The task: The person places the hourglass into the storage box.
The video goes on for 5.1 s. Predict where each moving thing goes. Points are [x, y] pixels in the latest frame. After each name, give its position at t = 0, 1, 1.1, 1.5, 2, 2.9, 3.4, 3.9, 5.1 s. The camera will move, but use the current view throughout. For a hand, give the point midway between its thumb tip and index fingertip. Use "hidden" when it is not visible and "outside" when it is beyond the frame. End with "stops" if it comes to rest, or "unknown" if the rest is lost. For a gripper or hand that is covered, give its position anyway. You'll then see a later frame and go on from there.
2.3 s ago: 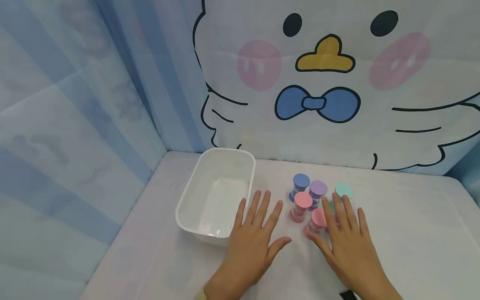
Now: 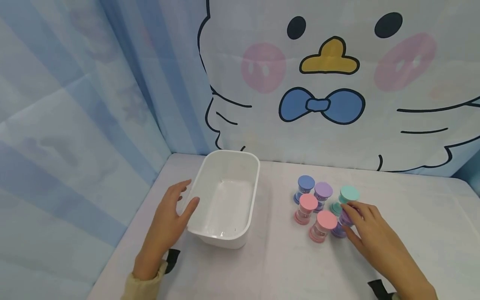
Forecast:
purple hourglass: [343, 225] [343, 225] [343, 225] [344, 222] [345, 223] [349, 219] [352, 212] [351, 203] [304, 183]
right hand: [343, 219] [343, 217] [343, 217] [343, 217] [343, 218] [349, 215] [353, 209] [351, 201] [305, 180]

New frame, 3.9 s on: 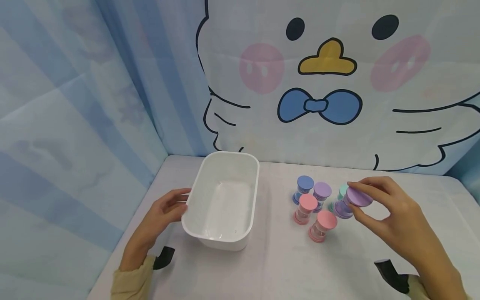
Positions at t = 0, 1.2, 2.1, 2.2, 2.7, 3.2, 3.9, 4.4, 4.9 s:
purple hourglass: [352, 203] [305, 183] [270, 176] [267, 176] [254, 175] [241, 173] [226, 175] [223, 172] [221, 173]
right hand: [351, 200] [306, 180] [268, 171] [265, 171] [251, 169] [237, 167] [220, 166] [217, 164] [215, 164]

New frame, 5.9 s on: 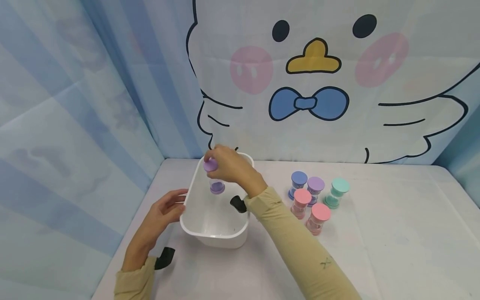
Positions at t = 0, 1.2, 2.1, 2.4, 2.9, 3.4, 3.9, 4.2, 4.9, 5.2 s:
purple hourglass: [215, 177] [216, 185] [217, 188] stops
right hand: [209, 168] [212, 178] [214, 183] [214, 183] [210, 177] [208, 173] [218, 169] [226, 168] [245, 164] [254, 165]

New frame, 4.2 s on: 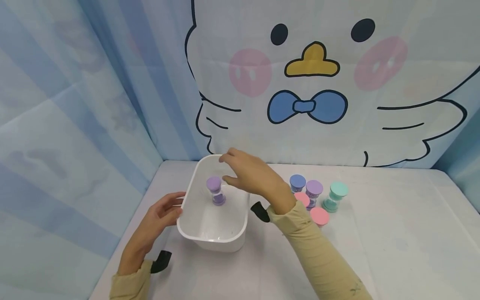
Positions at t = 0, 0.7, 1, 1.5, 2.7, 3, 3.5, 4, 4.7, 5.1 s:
right hand: [224, 171] [243, 167] [252, 168] [267, 169] [305, 177] [314, 179] [324, 184] [330, 187] [331, 190] [332, 186]

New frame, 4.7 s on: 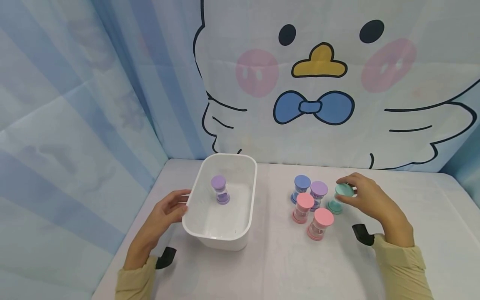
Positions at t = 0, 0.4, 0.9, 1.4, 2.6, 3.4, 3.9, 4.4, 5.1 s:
mint green hourglass: [340, 198] [341, 196] [340, 187] [341, 180] [330, 172] [308, 170] [293, 169] [278, 167] [261, 165]
right hand: [336, 191] [338, 187] [338, 180] [337, 173] [330, 164] [310, 161] [295, 162] [279, 161] [260, 159]

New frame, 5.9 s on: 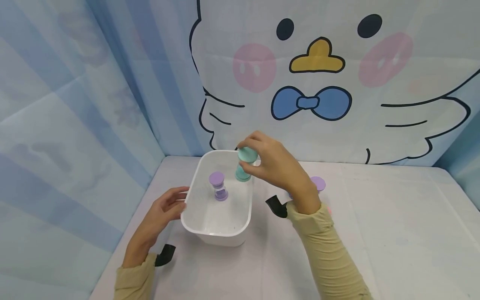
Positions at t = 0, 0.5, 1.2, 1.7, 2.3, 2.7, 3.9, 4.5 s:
mint green hourglass: [245, 164] [238, 170] [232, 174] [229, 176] [229, 177] [229, 178] [231, 181] [233, 186]
right hand: [241, 158] [233, 164] [226, 168] [223, 170] [222, 170] [223, 171] [224, 173] [230, 177]

